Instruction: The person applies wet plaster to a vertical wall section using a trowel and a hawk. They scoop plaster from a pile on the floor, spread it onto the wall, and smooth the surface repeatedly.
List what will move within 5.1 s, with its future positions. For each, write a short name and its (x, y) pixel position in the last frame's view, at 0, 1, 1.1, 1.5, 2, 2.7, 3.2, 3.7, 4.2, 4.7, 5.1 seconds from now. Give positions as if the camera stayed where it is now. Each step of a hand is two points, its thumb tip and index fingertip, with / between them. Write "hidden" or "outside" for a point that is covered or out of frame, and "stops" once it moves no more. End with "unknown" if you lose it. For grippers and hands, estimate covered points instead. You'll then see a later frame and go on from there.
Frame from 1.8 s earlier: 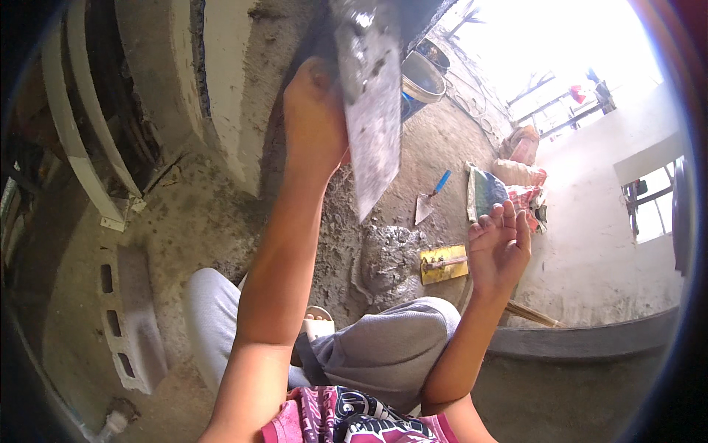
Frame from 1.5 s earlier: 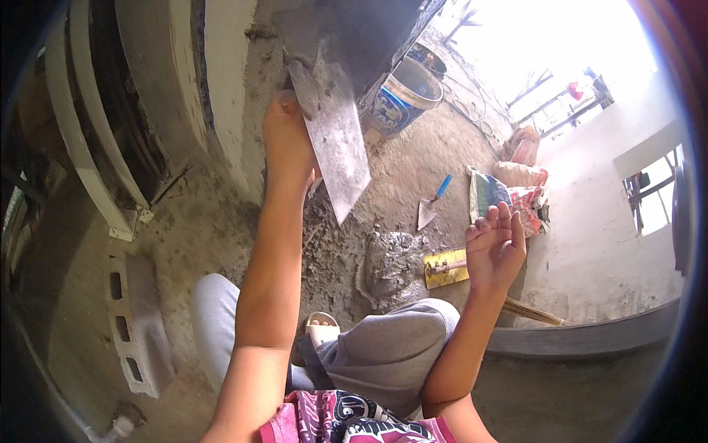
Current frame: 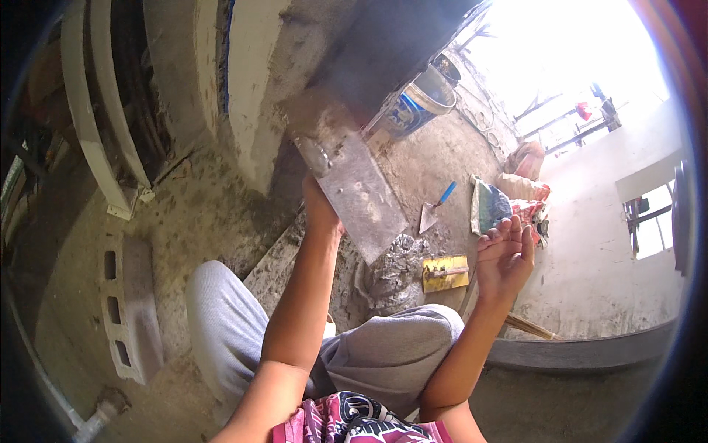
rectangular steel plastering trowel with wooden handle: (345, 177) (246, 210) (243, 217) (220, 230) (207, 220) (283, 295) (361, 305) (368, 297) (375, 294) (375, 302) (404, 305)
pointed trowel with blue handle: (433, 212) (433, 212) (433, 212) (433, 212) (433, 212) (433, 212) (433, 212) (445, 220) (408, 297) (416, 270) (425, 272)
left hand: (324, 153)/(341, 143) (246, 206)/(255, 199) (239, 211)/(254, 202) (215, 213)/(228, 204) (185, 243)/(203, 228) (278, 273)/(295, 259) (358, 293)/(362, 290) (361, 281)/(369, 276) (369, 289)/(376, 288) (373, 290)/(380, 289) (403, 296)/(398, 296)
right hand: (530, 228)/(517, 217) (538, 234)/(522, 215) (540, 241)/(525, 221) (509, 300)/(489, 314) (501, 389)/(481, 396) (519, 244)/(516, 242) (444, 206)/(441, 197) (456, 230)/(458, 222) (426, 322)/(429, 308) (425, 299)/(429, 286) (431, 298)/(435, 286)

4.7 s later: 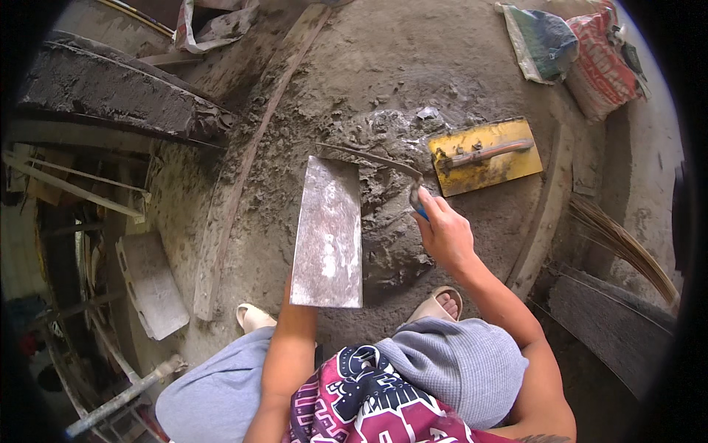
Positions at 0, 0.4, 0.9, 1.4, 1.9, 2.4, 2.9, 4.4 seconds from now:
rectangular steel plastering trowel with wooden handle: (330, 233) (360, 234) (343, 200) (360, 208) (380, 217) (358, 208) (188, 161) (201, 196)
pointed trowel with blue handle: (389, 166) (416, 164) (428, 218) (450, 181) (441, 185) (445, 183) (452, 112) (460, 111)
left hand: (320, 215)/(338, 211) (345, 219)/(352, 219) (342, 200)/(329, 186) (363, 214)/(352, 194) (376, 231)/(370, 205) (340, 226)/(337, 200) (164, 152)/(156, 136) (197, 192)/(200, 195)
right hand: (418, 216)/(420, 190) (437, 211)/(443, 188) (466, 266)/(460, 237) (471, 235)/(473, 205) (464, 239)/(465, 211) (471, 233)/(470, 210) (467, 151)/(476, 147) (526, 85)/(535, 88)

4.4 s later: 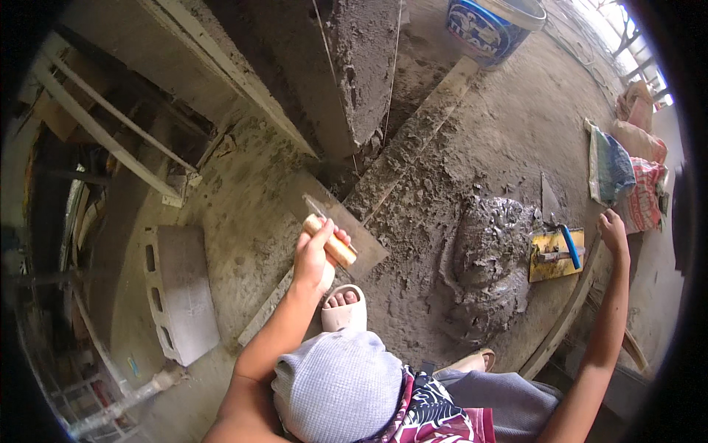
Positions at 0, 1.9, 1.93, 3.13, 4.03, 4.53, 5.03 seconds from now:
rectangular steel plastering trowel with wooden handle: (332, 227) (315, 221) (313, 217) (336, 192) (345, 171) (343, 164) (337, 155)
left hand: (328, 221)/(328, 225) (297, 201)/(292, 207) (290, 202)/(289, 202) (328, 195)/(325, 198) (331, 170)/(326, 174) (331, 167)/(324, 170) (328, 163)/(319, 160)
right hand: (602, 215)/(605, 217) (590, 224)/(585, 231) (591, 226)/(586, 233) (603, 243)/(597, 250) stops

